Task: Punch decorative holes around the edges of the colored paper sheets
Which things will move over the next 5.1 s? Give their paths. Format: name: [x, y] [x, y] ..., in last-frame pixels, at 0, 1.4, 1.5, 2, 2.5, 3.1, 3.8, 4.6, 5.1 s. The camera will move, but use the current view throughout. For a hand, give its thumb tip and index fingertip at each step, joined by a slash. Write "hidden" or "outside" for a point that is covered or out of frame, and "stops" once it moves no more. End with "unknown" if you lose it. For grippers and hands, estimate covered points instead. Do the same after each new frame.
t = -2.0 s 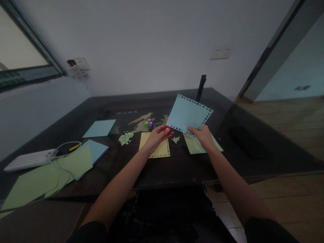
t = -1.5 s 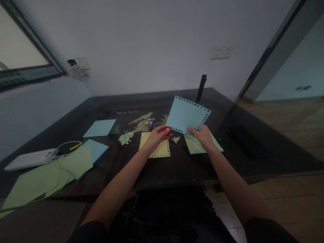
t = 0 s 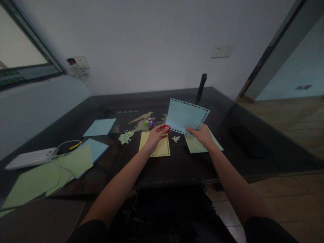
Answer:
light blue paper sheet with punched edges: [187, 117] [186, 118] [186, 118] [186, 118] [189, 119] [198, 126] stops
red craft hole punch: [166, 128] [166, 128] [166, 128] [166, 128] [168, 129] [173, 134] [173, 134] [175, 136] [175, 137]
left hand: [169, 127]/[169, 127] [169, 128]/[169, 127] [169, 128]/[169, 127] [169, 128]/[169, 127] [171, 129]/[171, 128] [179, 135]/[178, 133] [179, 135]/[178, 134] [180, 136]/[179, 135] [181, 138]/[179, 135]
right hand: [187, 129]/[187, 124] [187, 129]/[187, 124] [187, 129]/[187, 124] [187, 129]/[187, 124] [189, 131]/[189, 126] [195, 139]/[197, 134] [195, 140]/[196, 135] [196, 140]/[197, 136] [197, 139]/[199, 135]

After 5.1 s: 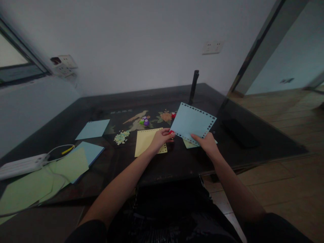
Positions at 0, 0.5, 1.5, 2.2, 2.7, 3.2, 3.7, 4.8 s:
light blue paper sheet with punched edges: [192, 123] [196, 121] [210, 120] [219, 124] [218, 124] [217, 125] [216, 126] [196, 128]
red craft hole punch: [171, 134] [170, 134] [168, 129] [175, 119] [176, 114] [176, 117] [177, 118] hidden
left hand: [176, 134]/[174, 131] [173, 139]/[172, 128] [172, 133]/[170, 128] [179, 117]/[179, 119] [180, 115]/[178, 115] [180, 117]/[179, 118] [179, 117]/[178, 117] [186, 137]/[185, 134]
right hand: [192, 135]/[194, 130] [193, 133]/[196, 129] [206, 133]/[207, 130] [216, 136]/[216, 133] [216, 136]/[216, 133] [216, 136]/[215, 133] [215, 136]/[214, 134] [207, 128]/[210, 122]

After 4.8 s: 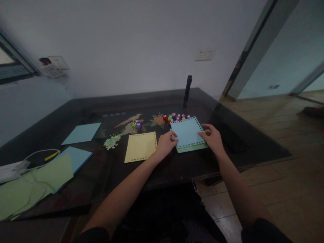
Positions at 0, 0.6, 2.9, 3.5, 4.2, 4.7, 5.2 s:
light blue paper sheet with punched edges: [188, 132] [188, 138] stops
yellow paper sheet with punched edges: [141, 146] [141, 146] [141, 146] [143, 145] [143, 146] [141, 145] [148, 140]
left hand: [177, 141]/[177, 138] [177, 145]/[179, 144] [187, 151]/[187, 142] [135, 139]/[135, 134] [137, 141]/[136, 135] [134, 135]/[131, 128] [139, 140]/[140, 141]
right hand: [198, 133]/[201, 126] [199, 138]/[198, 134] [186, 127]/[185, 124] [151, 137]/[151, 132] [154, 135]/[152, 133] [151, 130]/[152, 130] [154, 125]/[157, 123]

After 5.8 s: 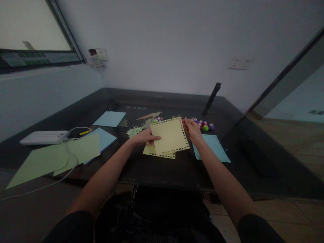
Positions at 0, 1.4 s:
yellow paper sheet with punched edges: [170, 134] [157, 114]
left hand: [161, 139]/[162, 138] [156, 127]/[156, 126]

